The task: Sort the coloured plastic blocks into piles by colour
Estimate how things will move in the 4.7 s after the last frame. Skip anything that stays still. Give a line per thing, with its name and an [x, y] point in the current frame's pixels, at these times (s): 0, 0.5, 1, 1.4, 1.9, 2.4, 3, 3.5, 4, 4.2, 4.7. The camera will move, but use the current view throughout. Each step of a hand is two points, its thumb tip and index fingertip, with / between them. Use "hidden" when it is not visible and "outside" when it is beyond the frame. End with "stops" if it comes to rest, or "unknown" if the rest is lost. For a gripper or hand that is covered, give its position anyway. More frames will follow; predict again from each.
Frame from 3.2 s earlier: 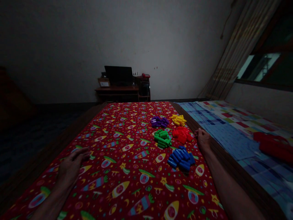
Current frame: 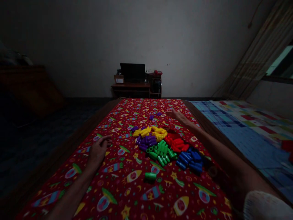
pile of blue blocks: [190, 161] [179, 156] hidden hidden hidden hidden hidden hidden hidden hidden hidden
heap of mixed coloured blocks: hidden hidden [137, 138] [132, 142] [130, 140] [124, 146] [121, 147] [118, 148] [124, 147] [127, 145] [129, 146]
left hand: [108, 141]/[112, 138] [186, 196]/[195, 187] [144, 163]/[151, 154] [156, 169]/[163, 160] [154, 148]/[153, 142] [127, 135]/[128, 128] [106, 161]/[102, 143] [118, 137]/[118, 124] [124, 126]/[123, 123] [135, 150]/[136, 138] [135, 134]/[133, 125]
right hand: [171, 111]/[163, 117] [184, 141]/[178, 135] [147, 125]/[142, 124] [169, 111]/[167, 116] [144, 114]/[140, 120] [129, 119]/[125, 123] [147, 148]/[145, 134] [130, 148]/[126, 136] [186, 130]/[185, 128] stops

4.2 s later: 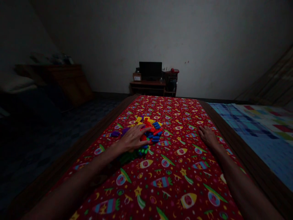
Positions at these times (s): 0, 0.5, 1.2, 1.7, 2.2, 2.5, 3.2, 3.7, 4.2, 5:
heap of mixed coloured blocks: [142, 136] [143, 138] [145, 141] [148, 136] [142, 131] [140, 127] [143, 132] [143, 132] [138, 130] [138, 130]
left hand: [148, 142]/[150, 131] [148, 127]/[148, 120] [132, 162]/[136, 143] [142, 135]/[139, 124] [168, 159]/[173, 152] [149, 138]/[152, 130] [120, 118]/[124, 115] [154, 129]/[158, 122] [161, 131]/[159, 128] [151, 146]/[156, 141]
right hand: [199, 130]/[198, 128] [199, 130]/[198, 128] [199, 130]/[198, 128] [199, 130]/[199, 129] [199, 130]/[198, 129] [199, 130]/[198, 129] [199, 130]/[198, 129] [199, 130]/[198, 130] [199, 130]/[198, 128] [165, 143]/[164, 133]

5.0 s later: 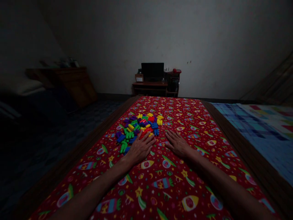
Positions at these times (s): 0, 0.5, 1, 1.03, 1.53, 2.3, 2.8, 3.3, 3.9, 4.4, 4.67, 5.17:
heap of mixed coloured blocks: [139, 130] [138, 131] [138, 131] [138, 131] [141, 133] [141, 133] [140, 133] [145, 133] [153, 133] [160, 135] [165, 138] [164, 136]
left hand: [153, 147]/[157, 141] [152, 145]/[155, 141] [152, 147]/[154, 142] [152, 147]/[154, 142] [122, 128]/[123, 122] [121, 127]/[122, 122] [119, 123]/[121, 119] unknown
right hand: [166, 143]/[165, 134] [184, 125]/[184, 122] [192, 123]/[193, 121] [193, 123]/[193, 121] [198, 128]/[196, 125] [213, 129]/[214, 128] [193, 147]/[188, 140] [194, 147]/[189, 140] [194, 146]/[189, 139] [193, 145]/[190, 137] [194, 146]/[189, 138] [195, 146]/[189, 141]

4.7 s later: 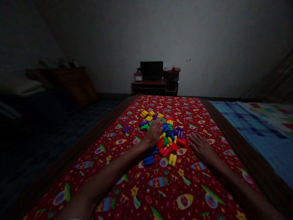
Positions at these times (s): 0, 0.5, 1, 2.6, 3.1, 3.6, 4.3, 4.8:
yellow plastic block: hidden hidden hidden hidden hidden [168, 119] [179, 115] hidden
left hand: [161, 127]/[165, 121] [147, 124]/[148, 120] [150, 108]/[153, 111] [161, 149]/[156, 125] [153, 119]/[154, 115] [148, 117]/[153, 116] [146, 122]/[148, 122] [146, 123]/[149, 121]
right hand: [192, 144]/[187, 137] [192, 145]/[187, 139] [191, 145]/[187, 137] [177, 122]/[172, 119] [166, 110]/[164, 113] unknown

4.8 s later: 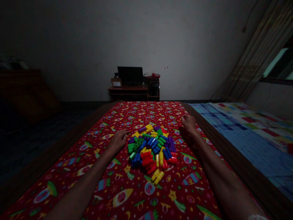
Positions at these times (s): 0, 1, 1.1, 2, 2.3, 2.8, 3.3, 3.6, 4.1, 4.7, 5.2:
yellow plastic block: [165, 135] [184, 123] [185, 123] hidden hidden hidden hidden hidden hidden hidden hidden
yellow plastic block: hidden hidden hidden [177, 120] [178, 123] [180, 127] [180, 127] hidden hidden hidden hidden
yellow plastic block: hidden hidden hidden hidden [150, 129] [157, 127] [183, 121] hidden hidden hidden hidden
yellow plastic block: [136, 135] [136, 135] [136, 135] [136, 135] [136, 135] [136, 135] [136, 134] [133, 131] [140, 130] [147, 134] [151, 130]
left hand: [126, 135]/[130, 133] [126, 135]/[130, 133] [126, 135]/[130, 133] [126, 135]/[130, 133] [126, 135]/[130, 133] [126, 136]/[130, 133] [136, 136]/[138, 133] [135, 133]/[135, 130] [142, 132]/[142, 129] [146, 135]/[147, 129] [146, 135]/[146, 130]
right hand: [181, 118]/[181, 120] [186, 121]/[185, 123] [189, 121]/[188, 122] [175, 121]/[173, 119] [171, 122]/[168, 119] [162, 129]/[158, 124] [185, 121]/[186, 121] [174, 119]/[174, 121] [159, 126]/[158, 126] [157, 126]/[155, 128] [154, 130]/[153, 132]

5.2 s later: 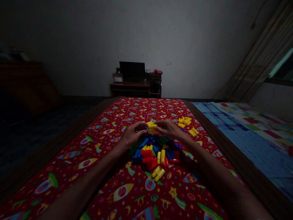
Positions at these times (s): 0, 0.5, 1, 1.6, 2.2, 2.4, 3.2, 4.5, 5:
purple plastic block: [182, 131] [182, 131] [182, 131] [186, 129] hidden hidden hidden [174, 134] [174, 134]
yellow plastic block: hidden [150, 124] [150, 124] [150, 124] [150, 124] [150, 124] [162, 116] hidden hidden
yellow plastic block: hidden [147, 148] [147, 148] [147, 148] [147, 148] [147, 148] [147, 148] [144, 143] [186, 121]
left hand: [148, 131]/[147, 126] [133, 127]/[136, 126] [131, 130]/[135, 129] stops
right hand: [155, 127]/[155, 128] [189, 119]/[191, 120] [197, 123]/[197, 123] [179, 123]/[178, 120] [183, 116]/[183, 117] [178, 128]/[179, 128] [162, 119]/[159, 114] [144, 145]/[144, 144] [186, 118]/[187, 124]

